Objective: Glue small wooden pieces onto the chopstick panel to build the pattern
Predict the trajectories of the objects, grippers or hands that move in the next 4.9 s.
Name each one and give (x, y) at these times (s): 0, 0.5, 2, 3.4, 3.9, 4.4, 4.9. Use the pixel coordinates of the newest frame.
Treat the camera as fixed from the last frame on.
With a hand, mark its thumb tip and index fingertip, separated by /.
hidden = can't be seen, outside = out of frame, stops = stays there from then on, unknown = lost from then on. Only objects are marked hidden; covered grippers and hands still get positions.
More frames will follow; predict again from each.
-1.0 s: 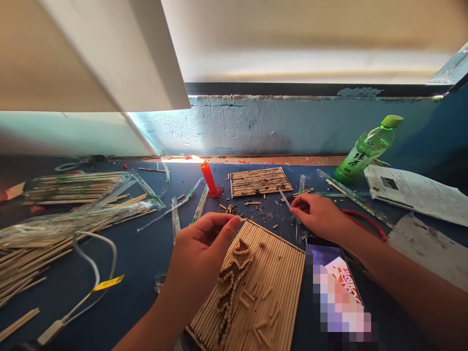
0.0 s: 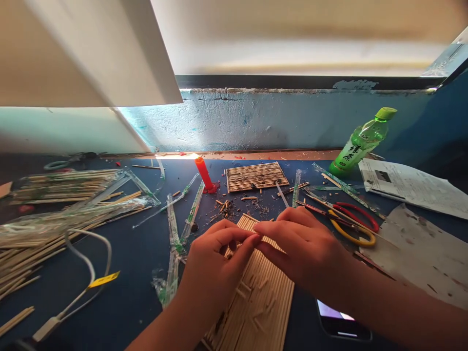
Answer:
left hand: (257, 239)/(257, 245) (252, 236)/(257, 232) (251, 242)/(259, 240) (253, 244)/(260, 241) (255, 243)/(260, 239) (251, 239)/(256, 238) (251, 243)/(261, 239)
right hand: (267, 246)/(258, 235) (272, 226)/(268, 225) (266, 238)/(265, 240) (327, 258)/(291, 213) (325, 261)/(291, 216) (291, 223)/(278, 220) (268, 239)/(263, 237)

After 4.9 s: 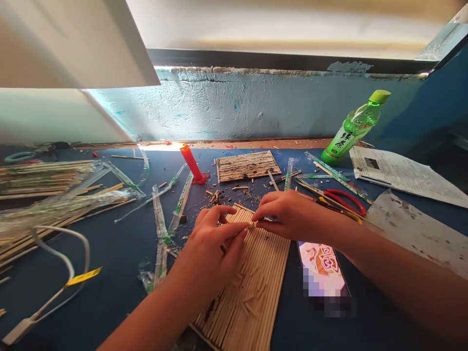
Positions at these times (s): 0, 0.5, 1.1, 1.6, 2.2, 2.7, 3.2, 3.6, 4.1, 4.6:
translucent hot glue stick: (274, 182) (274, 182) (278, 177) (302, 135) (293, 139) (282, 158) (284, 146) (272, 141) (190, 132) (190, 136)
small wooden piece: hidden hidden hidden hidden hidden (249, 249) (244, 220) (238, 219) (231, 211) (231, 208)
left hand: (241, 232)/(252, 228) (225, 215)/(228, 210) (250, 266)/(252, 273) (256, 297)/(249, 313) (255, 290)/(254, 300) (246, 259)/(255, 264) (238, 228)/(247, 224) (234, 226)/(237, 223) (231, 214)/(232, 211) (233, 212)/(231, 204)
right hand: (258, 227)/(254, 226) (277, 191)/(273, 189) (280, 186)/(281, 182) (304, 149)/(298, 146) (299, 157)/(297, 153) (284, 166)/(280, 170) (289, 162)/(283, 163) (282, 158)/(275, 155) (213, 146)/(208, 146) (211, 149)/(206, 147)

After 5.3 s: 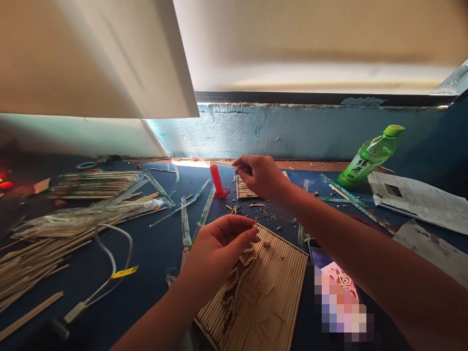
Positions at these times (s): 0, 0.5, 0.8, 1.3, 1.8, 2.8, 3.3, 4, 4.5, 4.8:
translucent hot glue stick: (225, 164) (225, 164) (226, 163) (225, 163) (226, 163) (226, 163) (258, 165) (272, 219) stops
small wooden piece: (255, 226) (257, 228) (257, 229) (257, 228) (258, 229) (259, 232) (254, 225) (248, 215) (250, 216) (246, 214)
left hand: (259, 229)/(256, 226) (260, 232)/(257, 228) (262, 232)/(258, 229) (261, 231)/(257, 230) (260, 234)/(257, 234) (261, 235)/(259, 235) (256, 229)/(251, 229) (246, 216)/(241, 217) (250, 218)/(243, 218) (242, 218)/(237, 217)
right hand: (238, 171)/(232, 168) (238, 171)/(233, 167) (239, 171)/(233, 168) (238, 171)/(232, 168) (240, 171)/(233, 168) (240, 171)/(234, 169) (269, 174)/(264, 176) (287, 223)/(285, 232) stops

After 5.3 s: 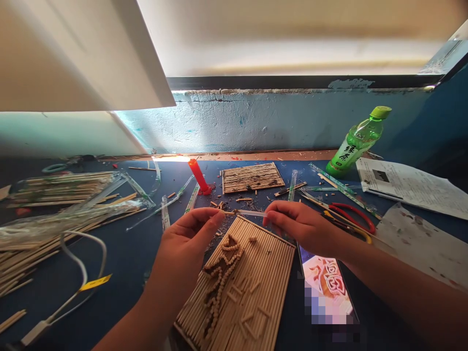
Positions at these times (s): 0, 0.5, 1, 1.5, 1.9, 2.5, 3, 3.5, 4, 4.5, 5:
translucent hot glue stick: (252, 214) (280, 190) (276, 196) (279, 202) stops
small wooden piece: (227, 213) (228, 215) (236, 222) (240, 226) (250, 236) (249, 237) (251, 238) stops
left hand: (223, 216)/(218, 216) (225, 216)/(222, 216) (230, 222)/(228, 222) (238, 225)/(236, 227) (248, 241)/(248, 238) (245, 242)/(249, 237) (246, 244)/(254, 239) (247, 247)/(256, 242) stops
right hand: (269, 216)/(267, 228) (283, 200)/(284, 204) (280, 205)/(282, 205) (281, 199)/(282, 199) (256, 250)/(249, 237) (271, 225)/(268, 222) (265, 236)/(259, 229) (263, 239)/(258, 233) (261, 239)/(259, 238) (264, 241)/(258, 239) (261, 243)/(257, 243)

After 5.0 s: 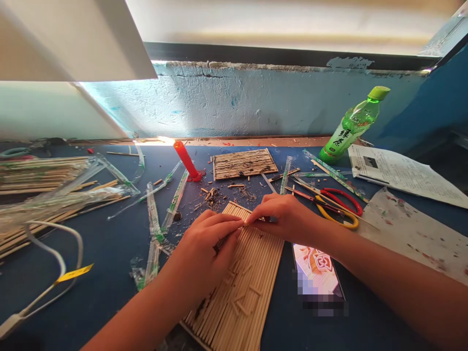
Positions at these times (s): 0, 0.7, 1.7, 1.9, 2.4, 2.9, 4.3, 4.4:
left hand: (236, 234)/(248, 229) (217, 213)/(223, 207) (227, 218)/(231, 213) (225, 219)/(229, 214) (228, 222)/(232, 217) (237, 227)/(242, 224) (236, 238)/(246, 228) (234, 235)/(244, 225)
right hand: (253, 228)/(248, 227) (254, 228)/(251, 228) (253, 230)/(249, 220) (262, 206)/(259, 207) (259, 310)/(256, 315) (254, 319)/(258, 320) unknown

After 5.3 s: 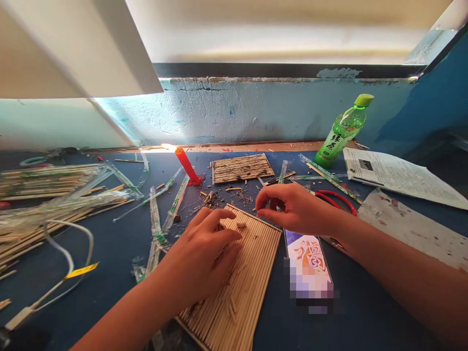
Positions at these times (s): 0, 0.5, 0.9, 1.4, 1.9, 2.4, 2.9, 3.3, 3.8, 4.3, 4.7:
translucent hot glue stick: (261, 182) (261, 182) (261, 182) (261, 182) (261, 182) (261, 182) (262, 187) (250, 180) (264, 163) (384, 53) (305, 107)
small wooden piece: (239, 242) (224, 223) (223, 218) (233, 224) (235, 222) (223, 212) stops
left hand: (237, 244)/(242, 248) (223, 228)/(231, 224) (221, 223)/(228, 219) (230, 229)/(236, 222) (230, 232)/(237, 223) (218, 222)/(220, 217) (221, 223)/(222, 218) stops
right hand: (263, 215)/(260, 215) (256, 222)/(251, 222) (252, 222)/(252, 219) (253, 220)/(250, 218) (254, 210)/(247, 209) (269, 190)/(270, 189) (265, 195)/(268, 193) (267, 184)/(270, 185) (273, 167)/(273, 170) (380, 85)/(386, 87) (313, 124)/(309, 127)

